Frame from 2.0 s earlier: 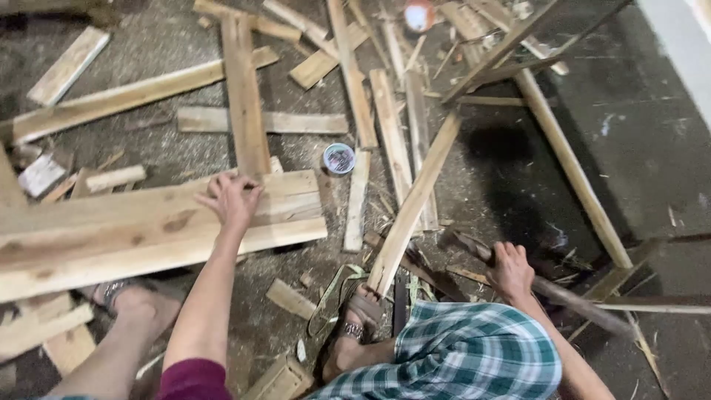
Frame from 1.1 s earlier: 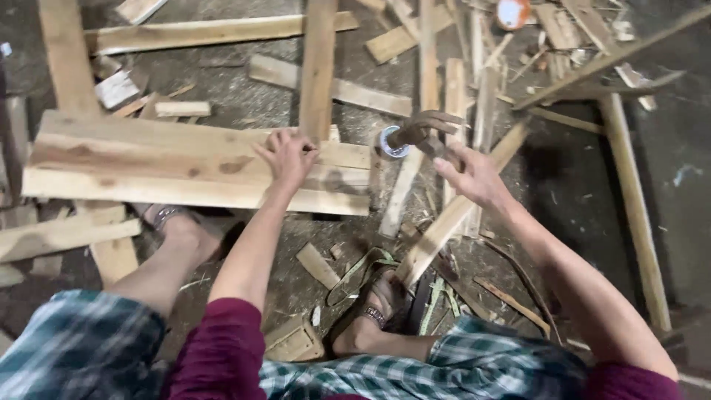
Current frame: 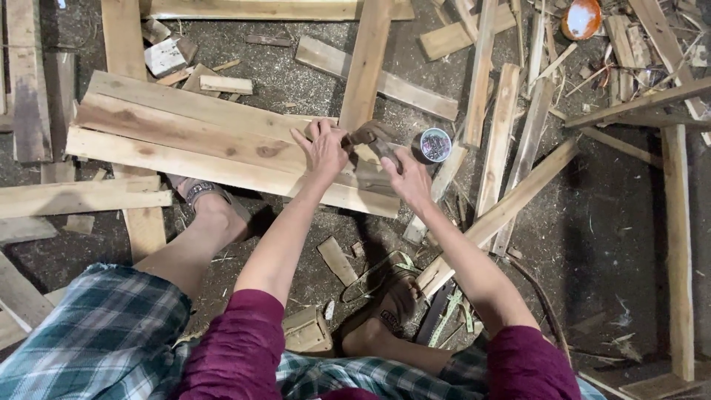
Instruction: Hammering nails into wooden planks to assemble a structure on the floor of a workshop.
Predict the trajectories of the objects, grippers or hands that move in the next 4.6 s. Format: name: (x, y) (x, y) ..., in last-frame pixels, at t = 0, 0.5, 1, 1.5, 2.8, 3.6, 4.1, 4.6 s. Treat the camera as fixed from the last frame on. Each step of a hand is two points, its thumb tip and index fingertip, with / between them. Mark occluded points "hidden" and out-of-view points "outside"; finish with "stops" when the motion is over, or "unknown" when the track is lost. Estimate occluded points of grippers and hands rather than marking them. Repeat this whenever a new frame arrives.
claw hammer with long wooden handle: (387, 151) (396, 152) (391, 154) (384, 153) (403, 169) (409, 168) stops
right hand: (380, 158)/(386, 156) (389, 156)/(392, 153) (383, 160)/(388, 157) (379, 159)/(384, 160) (399, 171)/(402, 171) (407, 178)/(413, 180) stops

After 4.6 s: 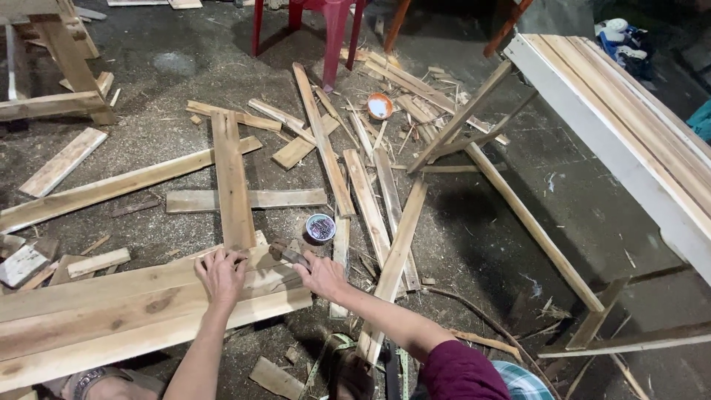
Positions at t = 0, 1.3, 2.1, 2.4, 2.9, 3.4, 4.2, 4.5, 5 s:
claw hammer with long wooden handle: (297, 258) (290, 251) (275, 247) (271, 250) (272, 246) (284, 253) stops
panel of three wooden planks: (131, 310) (131, 310) (131, 310) (131, 310) (131, 310) (124, 314) (122, 314) (123, 314) (117, 320)
left hand: (246, 263)/(244, 260) (246, 256)/(243, 255) (247, 257)/(241, 257) (247, 260)/(240, 258) (246, 261)/(242, 258) (247, 255)/(243, 255) (223, 258)/(211, 250) (191, 260)/(173, 258) (187, 267)/(176, 266)
right hand: (295, 266)/(305, 267) (285, 257)/(294, 253) (272, 254)/(275, 254) (269, 257)/(275, 259) (267, 253)/(272, 254) (282, 260)/(286, 261) stops

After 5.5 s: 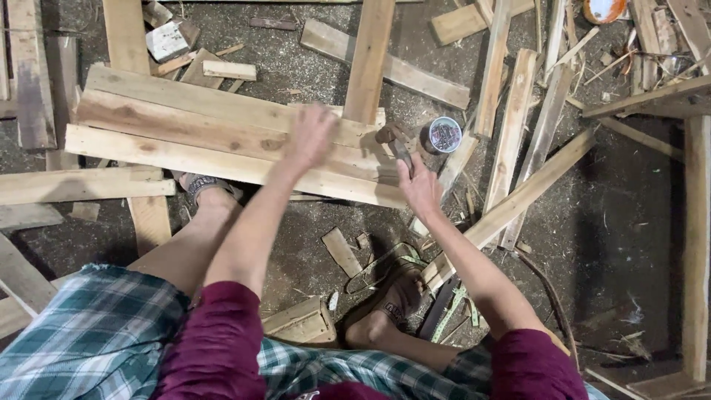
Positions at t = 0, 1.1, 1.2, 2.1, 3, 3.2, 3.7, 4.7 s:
left hand: (332, 132)/(334, 121) (358, 140)/(354, 136) (359, 139)/(355, 136) (361, 139)/(355, 135) (360, 140)/(357, 137) (357, 141)/(356, 137) (355, 151)/(350, 119) (343, 130)/(339, 123)
right hand: (396, 163)/(399, 165) (395, 155)/(395, 157) (396, 156)/(396, 158) (396, 158)/(393, 161) (388, 158)/(389, 162) (398, 153)/(397, 153) (400, 170)/(398, 171) (395, 152)/(393, 146)

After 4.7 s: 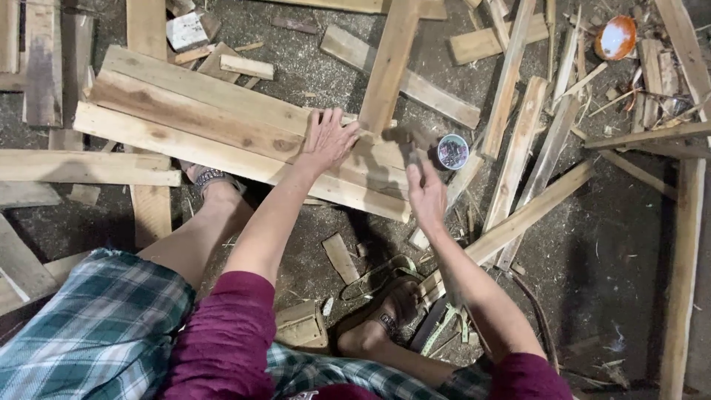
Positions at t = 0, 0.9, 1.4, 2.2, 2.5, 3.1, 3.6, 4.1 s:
claw hammer with long wooden handle: (417, 162) (427, 155) (412, 161) (407, 167) (416, 158) (400, 150) (409, 166) (409, 164)
right hand: (409, 164)/(406, 157) (425, 156)/(417, 156) (406, 166)/(398, 171) (406, 173)/(403, 176) (403, 166)/(406, 166) (393, 154)/(399, 157) (406, 170)/(404, 173) (402, 169)/(405, 176)

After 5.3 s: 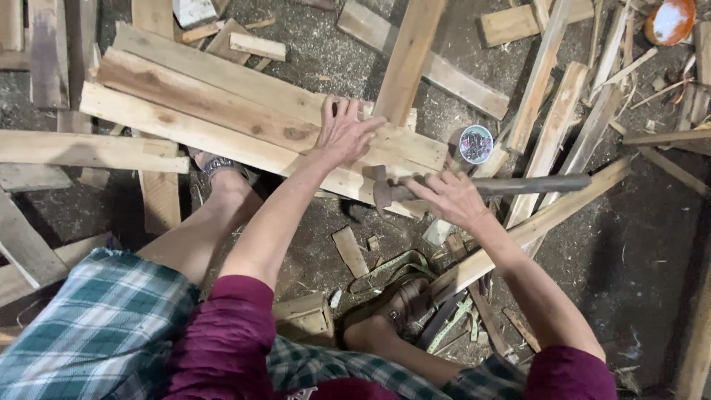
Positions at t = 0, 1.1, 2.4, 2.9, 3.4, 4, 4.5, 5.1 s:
claw hammer with long wooden handle: (455, 189) (439, 207) (439, 176) (417, 171) (396, 190) (505, 205) (425, 181) (416, 167)
left hand: (374, 135)/(384, 120) (375, 140)/(374, 121) (368, 133)/(369, 123) (368, 134)/(367, 124) (370, 128)/(371, 117) (369, 129)/(375, 117) (366, 129)/(359, 126) (366, 129)/(360, 124)
right hand: (421, 191)/(407, 178) (441, 183)/(433, 184) (429, 169)/(432, 162) (400, 174)/(408, 170) (390, 193)/(396, 172) (498, 191)/(504, 193) (420, 178)/(426, 163) (409, 166)/(410, 168)

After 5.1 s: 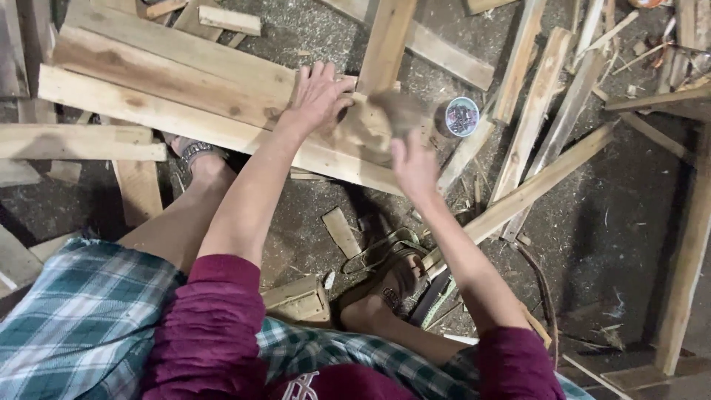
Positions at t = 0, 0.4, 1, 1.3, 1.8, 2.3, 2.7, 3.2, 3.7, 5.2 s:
claw hammer with long wooden handle: (407, 139) (404, 143) (447, 154) (520, 199) (503, 216) stops
panel of three wooden planks: (240, 98) (240, 98) (240, 98) (240, 98) (240, 98) (240, 98) (254, 99) (251, 117) (250, 125) (245, 118)
left hand: (351, 101)/(345, 95) (354, 100)/(344, 97) (364, 118)/(380, 94) (375, 142)/(383, 118) (426, 176)/(444, 152) (366, 108)/(365, 74) (325, 90)/(311, 72) (318, 81)/(297, 76) (376, 126)/(382, 103) (327, 98)/(317, 76)
right hand: (398, 139)/(400, 140) (398, 146)/(403, 146) (441, 133)/(442, 133) (530, 171)/(540, 175) (517, 195)/(521, 196) (501, 163)/(502, 165) (435, 145)/(434, 145) (437, 110)/(434, 113) (434, 119)/(427, 121) (432, 117)/(425, 121)

